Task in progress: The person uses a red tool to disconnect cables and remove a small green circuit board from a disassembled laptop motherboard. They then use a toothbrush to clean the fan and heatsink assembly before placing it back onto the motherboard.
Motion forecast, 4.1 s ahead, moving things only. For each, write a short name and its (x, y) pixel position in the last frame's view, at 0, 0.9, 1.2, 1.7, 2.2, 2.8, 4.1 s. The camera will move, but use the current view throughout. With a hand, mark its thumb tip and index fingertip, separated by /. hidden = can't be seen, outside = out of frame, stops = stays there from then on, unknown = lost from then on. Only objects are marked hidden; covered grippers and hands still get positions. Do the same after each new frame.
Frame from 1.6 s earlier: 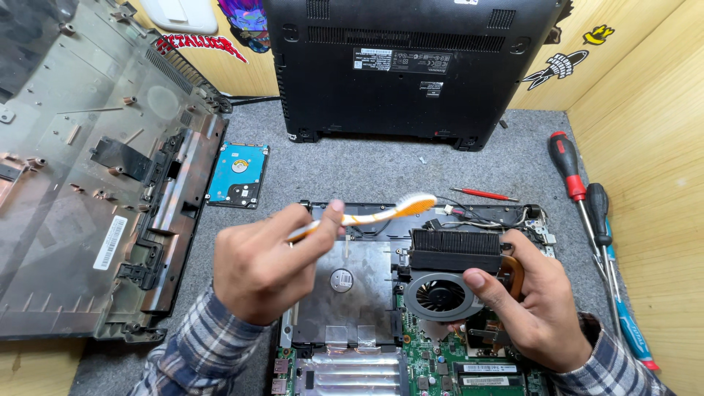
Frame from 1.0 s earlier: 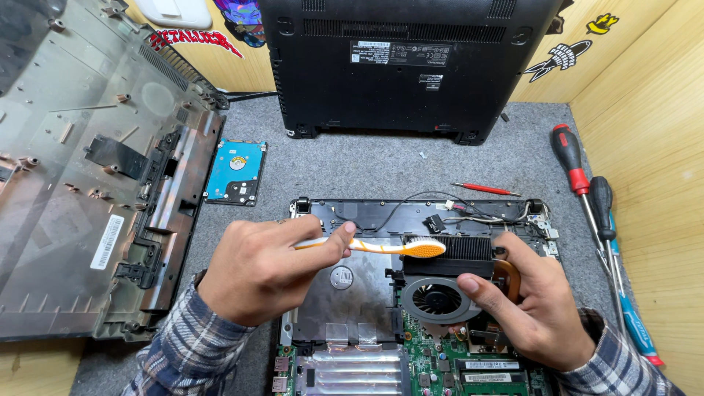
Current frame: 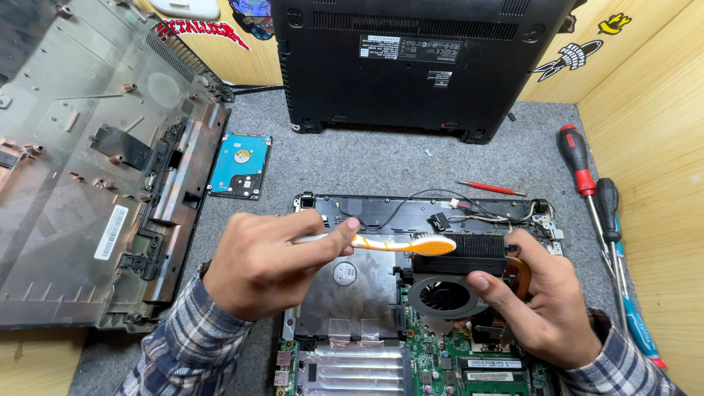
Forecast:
orange and white toothbrush: (364, 242) (364, 241) (363, 232) (342, 196) (374, 244) (336, 196) (374, 245)
left hand: (343, 244)/(356, 228) (318, 237)/(359, 230) (322, 226)/(356, 222) (303, 201)/(335, 187) (339, 246)/(368, 233) (306, 201)/(331, 185) (348, 243)/(368, 234)
right hand: (474, 276)/(490, 275) (474, 280)/(483, 271) (472, 273)/(474, 261) (475, 280)/(493, 283) (467, 274)/(487, 277) (469, 284)/(490, 283) (459, 279)/(481, 280)

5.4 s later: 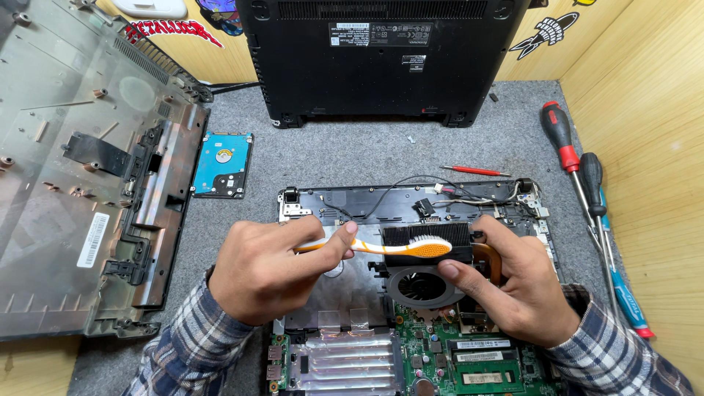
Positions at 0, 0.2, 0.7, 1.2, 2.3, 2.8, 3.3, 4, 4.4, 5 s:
orange and white toothbrush: (361, 245) (360, 243) (353, 225) (375, 249) (329, 202) (368, 242) (348, 235) (355, 232) stops
left hand: (331, 243)/(355, 233) (332, 242)/(354, 231) (315, 222)/(344, 216) (344, 245)/(368, 238) (311, 206)/(321, 185) (327, 244)/(359, 231) (327, 236)/(341, 221) (322, 229)/(346, 223) (320, 239)/(351, 226) (312, 232)/(350, 223)
right hand: (446, 267)/(461, 263) (445, 268)/(469, 267) (441, 262)/(471, 267) (437, 274)/(458, 272) (445, 270)/(473, 272) (435, 273)/(465, 273) (437, 269)/(467, 272) (439, 264)/(465, 267) (441, 263)/(455, 259) (442, 264)/(448, 256)

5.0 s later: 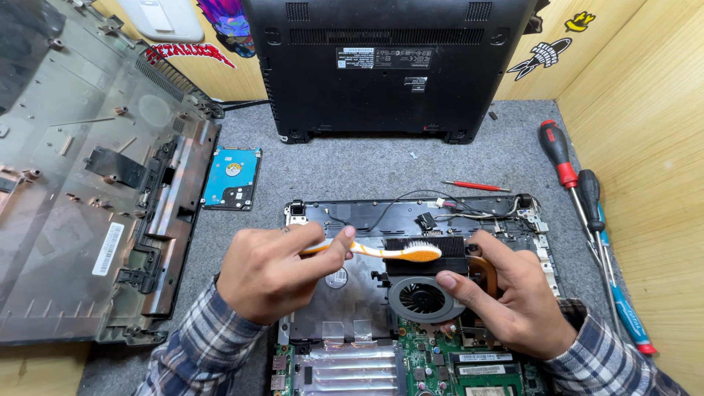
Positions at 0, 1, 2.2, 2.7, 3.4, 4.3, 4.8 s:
orange and white toothbrush: (359, 249) (370, 258) (361, 249) (352, 248) (348, 248) (337, 223) (342, 247)
left hand: (316, 245)/(353, 236) (334, 253)/(363, 245) (315, 250)/(353, 237) (331, 251)/(348, 236) (328, 253)/(343, 236) (313, 230)/(330, 215) (327, 259)/(323, 257)
right hand: (442, 277)/(449, 270) (435, 285)/(458, 284) (450, 280)/(466, 279) (454, 273)/(473, 275) (456, 273)/(477, 280) (452, 269)/(464, 268) (450, 278)/(472, 281)

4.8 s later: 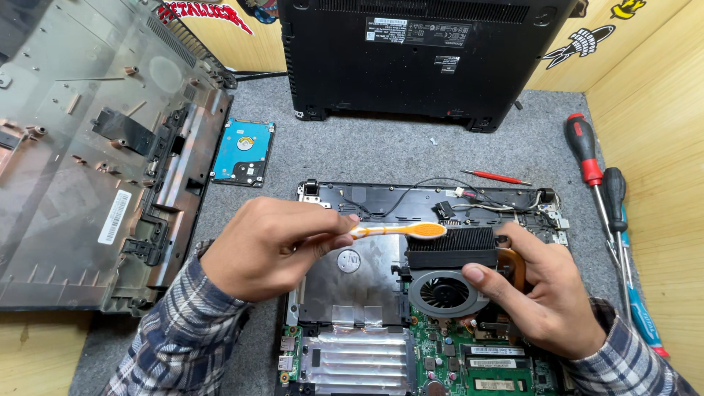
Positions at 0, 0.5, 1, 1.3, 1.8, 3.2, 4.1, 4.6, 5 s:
orange and white toothbrush: (363, 231) (365, 227) (364, 232) (364, 227) (366, 234) (351, 198) (377, 240) (382, 236) (388, 249)
laptop fan and heatsink assembly: (459, 279) (461, 277) (460, 275) (461, 274) (460, 274) (463, 275) (454, 286) (447, 286) (446, 288)
left hand: (346, 242)/(342, 239) (345, 237)/(359, 218) (343, 245)/(357, 224) (337, 231)/(356, 221) (347, 246)/(361, 228) (336, 203)/(350, 185) (350, 235)/(373, 220) (354, 226)/(375, 220) (359, 243)/(383, 233)
right hand: (470, 270)/(492, 274) (471, 266)/(491, 272) (470, 264)/(490, 269) (471, 263)/(498, 272) (469, 263)/(501, 272) (475, 265)/(492, 270) (465, 282)/(495, 288) (457, 289)/(486, 285) (460, 297)/(483, 276)

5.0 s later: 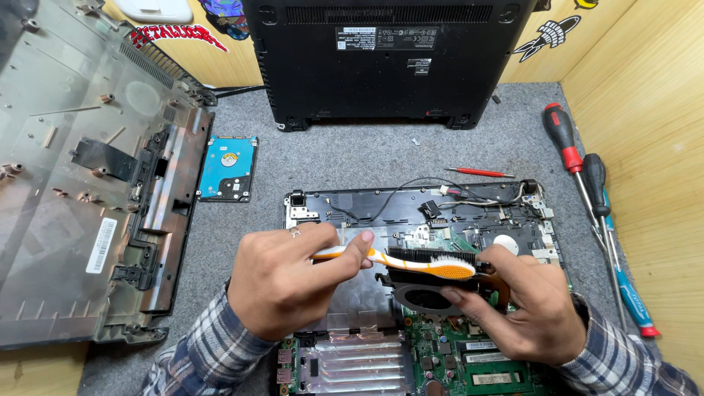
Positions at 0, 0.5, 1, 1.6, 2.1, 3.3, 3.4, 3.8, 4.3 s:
orange and white toothbrush: (376, 255) (355, 237) (369, 244) (373, 233) (392, 255) (383, 249) (378, 243) (363, 227) (370, 219)
laptop fan and heatsink assembly: (438, 289) (442, 285) (451, 283) (478, 202) (488, 198) (486, 213) (482, 215) (463, 238) (434, 263)
left hand: (348, 251)/(370, 240) (335, 231)/(350, 220) (358, 249)/(366, 227) (364, 245)/(362, 238) (381, 265)/(377, 253) (372, 254)/(376, 242) (368, 249)/(372, 232) (350, 233)/(359, 221) (341, 225)/(365, 208)
right hand: (452, 297)/(473, 274) (455, 290)/(480, 287) (456, 304)/(467, 277) (488, 248)/(471, 223) (489, 240)/(472, 220) (481, 253)/(471, 241) (475, 251)/(470, 248) (457, 263)/(459, 278) (439, 290)/(434, 300)

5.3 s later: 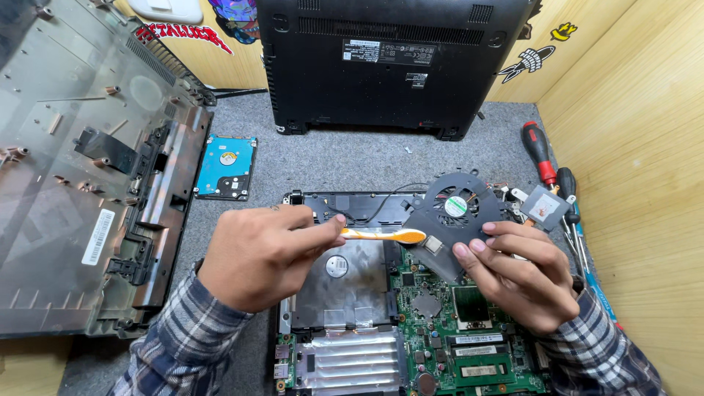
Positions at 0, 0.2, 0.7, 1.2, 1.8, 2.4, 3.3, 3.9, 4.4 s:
orange and white toothbrush: (349, 233) (371, 257) (305, 179) (302, 187) (242, 232) (253, 240) (276, 256) stops
laptop fan and heatsink assembly: (462, 222) (459, 224) (465, 222) (522, 213) (509, 210) (505, 210) (486, 215) (493, 237) (501, 258)
left hand: (332, 243)/(340, 228) (353, 257)/(371, 249) (294, 188)/(296, 173) (297, 194)/(285, 196) (237, 240)/(226, 236) (339, 245)/(315, 241) (474, 200)/(454, 189) (475, 232)/(467, 204) (479, 266)/(480, 228)
right hand: (459, 238)/(471, 254) (450, 244)/(468, 259) (475, 238)/(471, 239) (539, 189)/(542, 201) (525, 187)/(518, 192) (525, 184)/(525, 187) (537, 193)/(520, 187) (517, 222)/(512, 215) (519, 248)/(524, 225)

